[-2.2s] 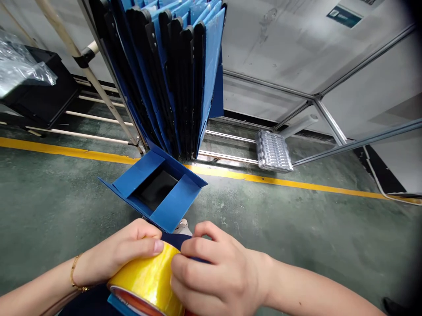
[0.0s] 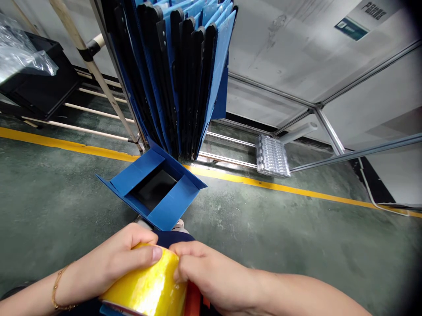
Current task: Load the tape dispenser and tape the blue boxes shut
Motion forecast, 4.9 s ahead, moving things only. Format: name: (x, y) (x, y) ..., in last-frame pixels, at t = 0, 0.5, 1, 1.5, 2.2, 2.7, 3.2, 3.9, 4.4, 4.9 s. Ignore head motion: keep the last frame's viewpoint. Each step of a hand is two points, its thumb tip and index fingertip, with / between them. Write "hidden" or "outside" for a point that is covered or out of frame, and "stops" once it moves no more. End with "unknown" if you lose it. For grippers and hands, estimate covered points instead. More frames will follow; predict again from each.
blue and orange tape dispenser with yellow tape roll: (152, 286) (151, 288) (150, 290) (152, 295) (148, 297) (146, 298) (149, 296) stops
left hand: (166, 246)/(137, 260) (166, 248)/(139, 262) (163, 252)/(138, 267) (163, 249)/(142, 266) (163, 247)/(142, 261) (164, 249)/(141, 260) (164, 248)/(141, 264) (164, 257)/(139, 268) (161, 257)/(137, 269) (161, 256)/(135, 266)
right hand: (177, 279)/(175, 274) (172, 278)/(171, 277) (178, 281)/(177, 277) (185, 277)/(173, 244) (187, 285)/(179, 284) (180, 284)/(175, 283) (191, 278)/(179, 277) (198, 282)/(183, 275) (187, 257)/(183, 249) (187, 267)/(181, 264)

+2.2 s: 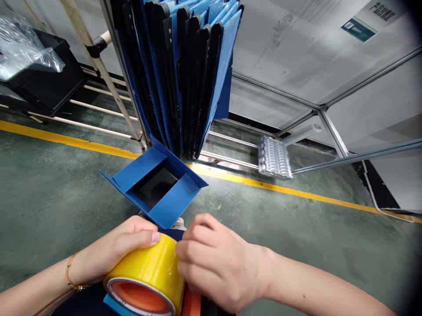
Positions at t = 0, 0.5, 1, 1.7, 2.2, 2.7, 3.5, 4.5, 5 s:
left hand: (166, 234)/(146, 247) (167, 236)/(144, 247) (167, 234)/(145, 250) (168, 243)/(143, 253) (164, 243)/(141, 254) (164, 242)/(139, 252) (160, 238)/(140, 249) (162, 231)/(150, 248) (161, 234)/(147, 249)
right hand: (190, 269)/(181, 269) (183, 267)/(177, 268) (193, 263)/(181, 262) (200, 266)/(185, 260) (190, 242)/(186, 235) (189, 253)/(183, 251) (195, 254)/(183, 255) (188, 274)/(179, 254) (195, 288)/(176, 280)

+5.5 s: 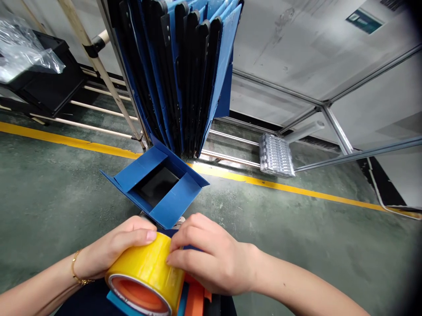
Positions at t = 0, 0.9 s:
blue and orange tape dispenser with yellow tape roll: (152, 279) (139, 278)
right hand: (181, 261)/(169, 262) (162, 305)/(149, 290)

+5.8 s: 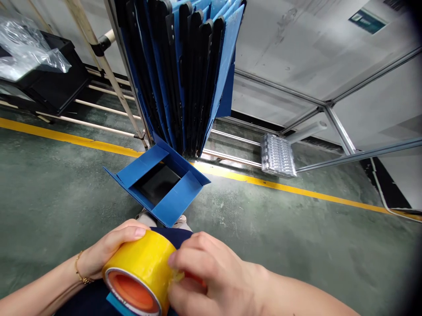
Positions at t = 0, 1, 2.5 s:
right hand: (183, 278)/(172, 272) (169, 303)/(159, 295) (175, 292)/(183, 288)

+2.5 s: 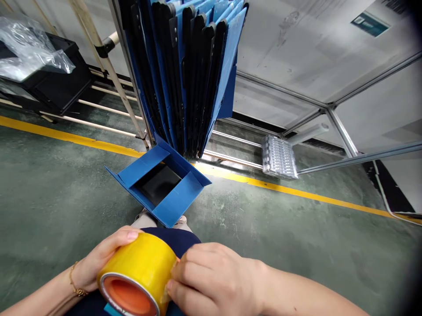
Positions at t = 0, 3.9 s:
blue and orange tape dispenser with yellow tape roll: (141, 277) (146, 261)
left hand: (140, 232)/(147, 237) (119, 259)/(134, 239)
right hand: (176, 293)/(183, 290) (185, 248)/(190, 238)

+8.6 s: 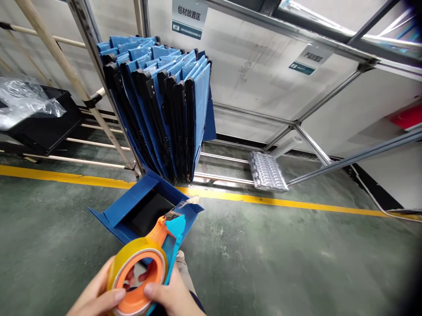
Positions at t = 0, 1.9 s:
blue and orange tape dispenser with yellow tape roll: (146, 268) (187, 298)
left hand: (117, 276)/(134, 255) (62, 296)/outside
right hand: (154, 290)/(150, 248) (214, 304)/(184, 280)

